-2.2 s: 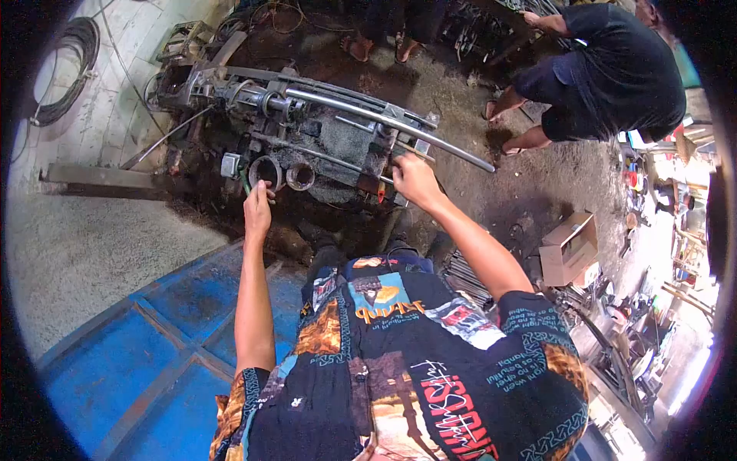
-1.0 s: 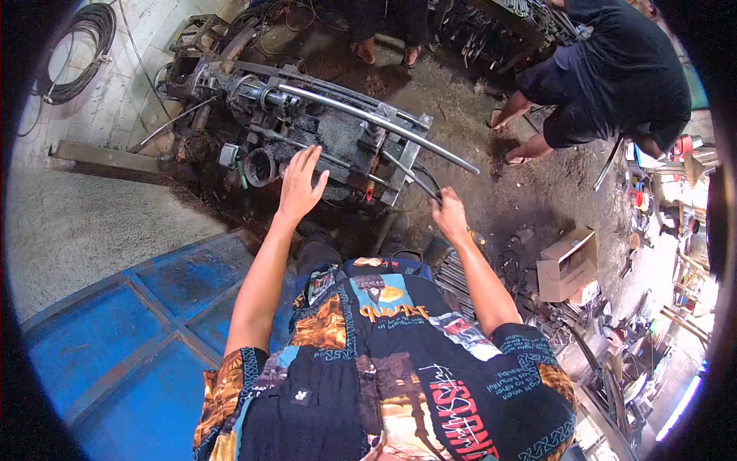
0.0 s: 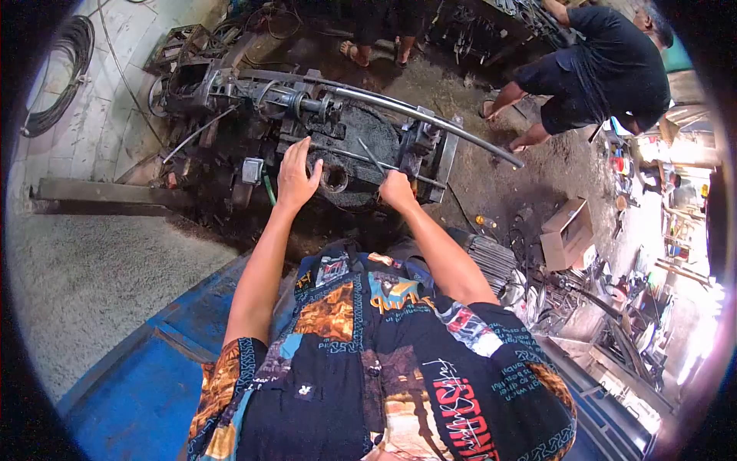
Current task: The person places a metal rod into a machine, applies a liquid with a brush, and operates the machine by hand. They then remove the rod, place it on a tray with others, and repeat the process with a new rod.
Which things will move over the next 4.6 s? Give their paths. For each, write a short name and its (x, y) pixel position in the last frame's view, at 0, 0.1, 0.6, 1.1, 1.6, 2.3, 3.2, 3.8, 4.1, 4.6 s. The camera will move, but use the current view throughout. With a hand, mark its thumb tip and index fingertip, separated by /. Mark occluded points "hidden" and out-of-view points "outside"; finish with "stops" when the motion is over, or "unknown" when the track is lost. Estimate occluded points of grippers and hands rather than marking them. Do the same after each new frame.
short steel rod: (381, 169) (382, 169) (376, 138) (433, 101) (458, 125) (463, 143) (481, 185) (473, 169) (474, 167) (468, 167)
long steel pipe handle: (431, 119) (431, 119) (431, 119) (431, 119) (431, 119) (431, 119) (439, 131) (434, 133) (436, 133) (431, 130)
left hand: (318, 160)/(308, 139) (318, 159)/(308, 137) (303, 135)/(295, 116) (372, 146)/(369, 127) (398, 140)/(389, 134) (405, 135)/(397, 131) (410, 120)/(399, 105) (410, 120)/(400, 103) (411, 119)/(401, 102) (401, 139)/(394, 126)
right hand: (388, 176)/(387, 172) (388, 176)/(388, 171) (382, 161)/(381, 150) (409, 109)/(415, 105) (430, 125)/(437, 124) (469, 146)/(468, 134) (484, 194)/(483, 193) (472, 168)/(470, 165) (474, 163)/(471, 161) (466, 165)/(465, 163)

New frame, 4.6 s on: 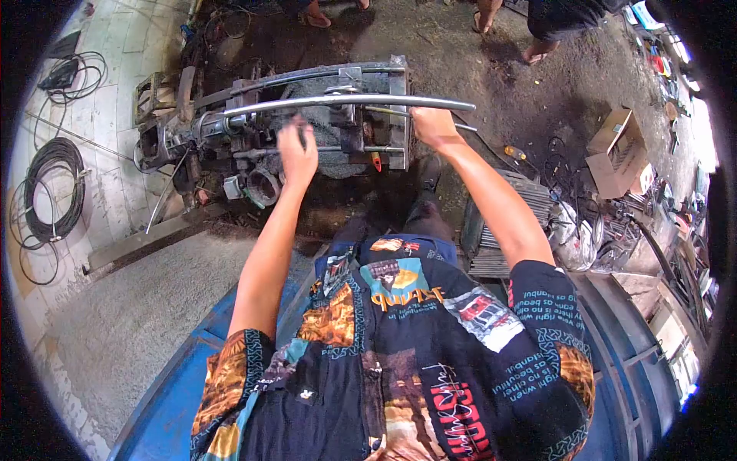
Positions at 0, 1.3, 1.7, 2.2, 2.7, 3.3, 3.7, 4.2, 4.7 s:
short steel rod: (423, 118) (364, 107) (362, 107) (355, 107) stops
long steel pipe handle: (351, 99) (351, 99) (351, 99) (351, 99) (328, 100) (335, 94) (330, 111) (318, 110) (331, 90)
left hand: (309, 129)/(298, 117) (282, 151)/(284, 146) (283, 152)/(283, 146) (279, 152)/(279, 145) (262, 148)/(259, 137) (193, 175)/(198, 161) (203, 167)/(206, 152) (227, 173)/(220, 157) (280, 153)/(269, 159)
right hand: (419, 117)/(417, 115) (370, 114)/(361, 102) (366, 120)/(365, 111) (364, 115)/(360, 101) (365, 121)/(374, 99) (281, 95)/(285, 81) (322, 148)/(350, 129) (304, 111)/(314, 118) (421, 4)/(398, 16)

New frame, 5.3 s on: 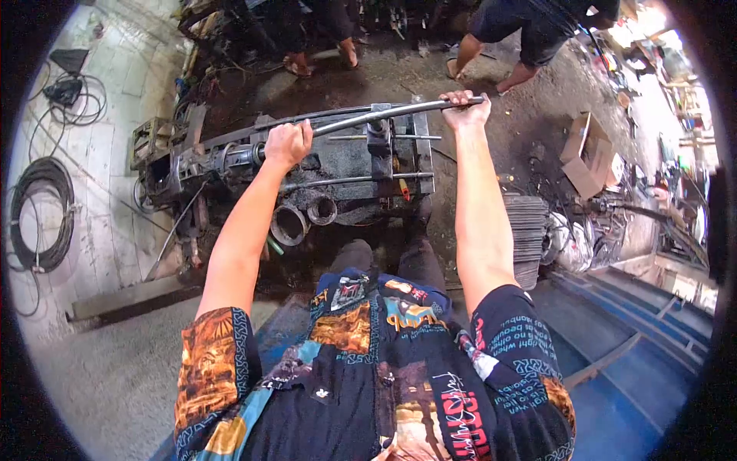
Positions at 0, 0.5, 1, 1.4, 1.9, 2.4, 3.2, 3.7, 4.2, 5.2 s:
small orange-handled brush: (404, 188) (404, 188) (404, 188) (404, 188) (404, 188) (402, 184) (333, 163) (328, 173) (323, 151) (400, 194)
left hand: (309, 123)/(298, 137) (309, 109)/(300, 120) (313, 104)/(305, 116) (259, 142)/(253, 128) (269, 211)/(263, 200) (289, 216)/(282, 200) (258, 208)/(254, 193) (252, 208)/(247, 194) (253, 208)/(247, 193) (270, 208)/(265, 193)
right hand: (483, 94)/(470, 99) (495, 122)/(478, 122) (493, 119)/(477, 121) (456, 151)/(439, 147) (377, 198)/(373, 200) (395, 195)/(403, 184) (327, 188)/(338, 165) (320, 188)/(333, 178) (315, 169)/(328, 157) (397, 202)/(395, 200)

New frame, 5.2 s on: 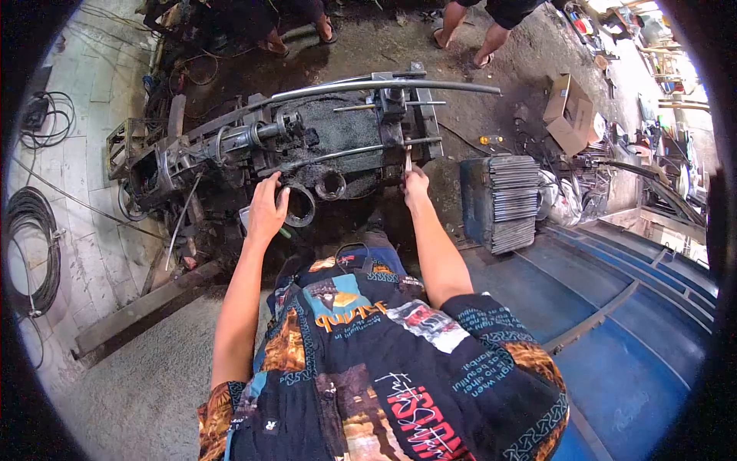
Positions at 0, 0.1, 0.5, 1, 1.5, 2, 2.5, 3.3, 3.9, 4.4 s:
long thin metal bar: (180, 221) (180, 221) (180, 221) (180, 221) (195, 197) (192, 216) (161, 236) (145, 240) (149, 218) (152, 204)
dark greasy rag: hidden hidden hidden hidden hidden hidden (164, 218) (115, 203) (123, 197) (123, 194)
left hand: (285, 190)/(278, 174) (289, 190)/(283, 174) (301, 193)/(293, 176) (297, 146)/(287, 123) (160, 179)/(154, 160) (145, 215)/(142, 206) (175, 231)/(168, 217) (116, 211)/(105, 206) (122, 195)/(115, 197) (124, 194)/(119, 198)
right hand: (406, 170)/(404, 168) (405, 158)/(403, 156) (406, 156)/(410, 157) (351, 161)/(354, 157) (186, 184)/(203, 180) (186, 200)/(197, 197) (159, 228)/(164, 228) (140, 233)/(144, 230) (143, 205)/(149, 198) (145, 190)/(151, 186)

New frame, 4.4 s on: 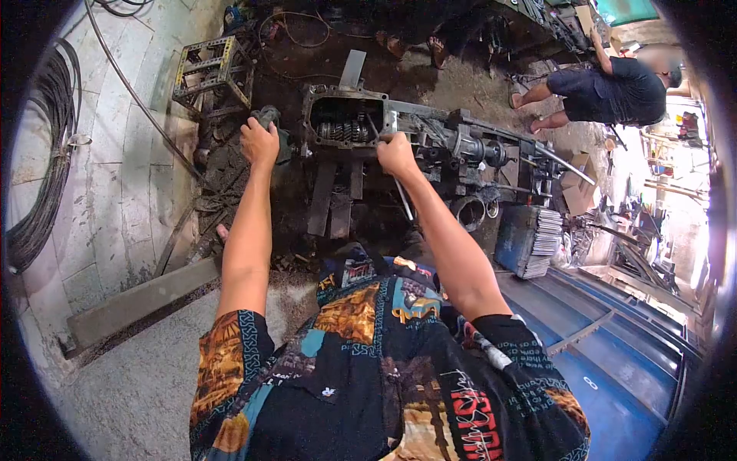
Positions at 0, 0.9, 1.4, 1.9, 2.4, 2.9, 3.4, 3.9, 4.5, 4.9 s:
long thin metal bar: (391, 165) (390, 181) (377, 173) (357, 171) (376, 187) (445, 213) (455, 216) (449, 202) stops
dark greasy rag: (267, 122) (268, 121) (269, 120) (268, 120) (265, 114) (325, 185) (332, 187) (332, 187) hidden hidden
left hand: (271, 124)/(253, 124) (268, 124)/(251, 122) (270, 123)/(250, 120) (270, 120)/(253, 118) (266, 114)/(250, 114) (330, 193)/(312, 182) (335, 202)/(318, 183) (342, 203)/(323, 184) (399, 210)/(389, 192) (438, 230)/(426, 222)
right hand: (382, 142)/(383, 142) (376, 153)/(371, 154) (366, 151)/(367, 149) (360, 154)/(359, 153) (368, 163)/(366, 163) (439, 203)/(433, 199) (449, 199)/(446, 191) (443, 180)/(443, 180) (510, 182)/(504, 179) (577, 173)/(581, 166)

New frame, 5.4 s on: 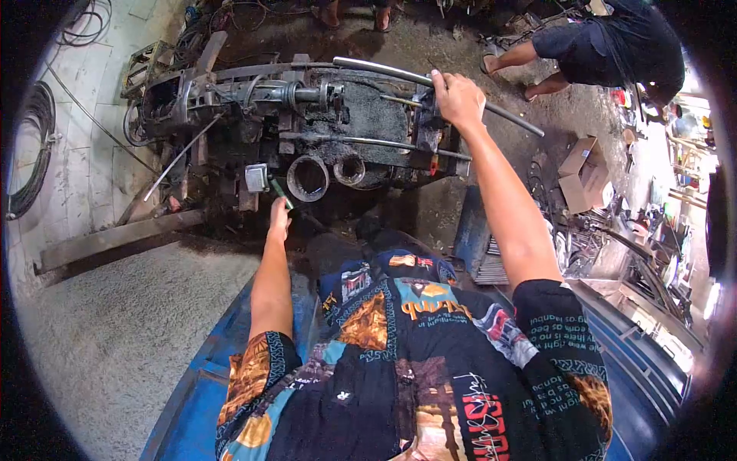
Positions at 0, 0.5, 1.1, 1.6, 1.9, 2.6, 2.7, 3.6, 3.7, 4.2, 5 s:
short steel rod: (432, 107) (432, 107) (432, 107) (423, 104) (411, 102) (401, 101) (400, 101) (394, 102) (393, 102) (392, 101) (399, 99)
long steel pipe handle: (447, 85) (450, 89) (398, 82) stops
sliding metal vise carriage: (428, 122) (428, 122) (433, 115) (425, 114) (414, 112) (402, 112) stops
left hand: (283, 196)/(283, 196) (263, 179)/(278, 189) (276, 73)/(276, 73) (295, 60)/(298, 58) (295, 59)/(294, 52) (297, 60)/(295, 54) (297, 60)/(296, 53) (295, 61)/(297, 53) (296, 60)/(297, 52) (297, 59)/(296, 52) (272, 132)/(266, 124)
right hand: (435, 74)/(443, 83) (439, 76)/(446, 71) (466, 91)/(458, 88) (444, 85)/(432, 83) (426, 84)/(418, 79) (407, 84)/(412, 84) (407, 82)/(408, 82) (407, 80)/(406, 83) (409, 80)/(405, 83) (402, 80)/(404, 82) (427, 131)/(427, 128)

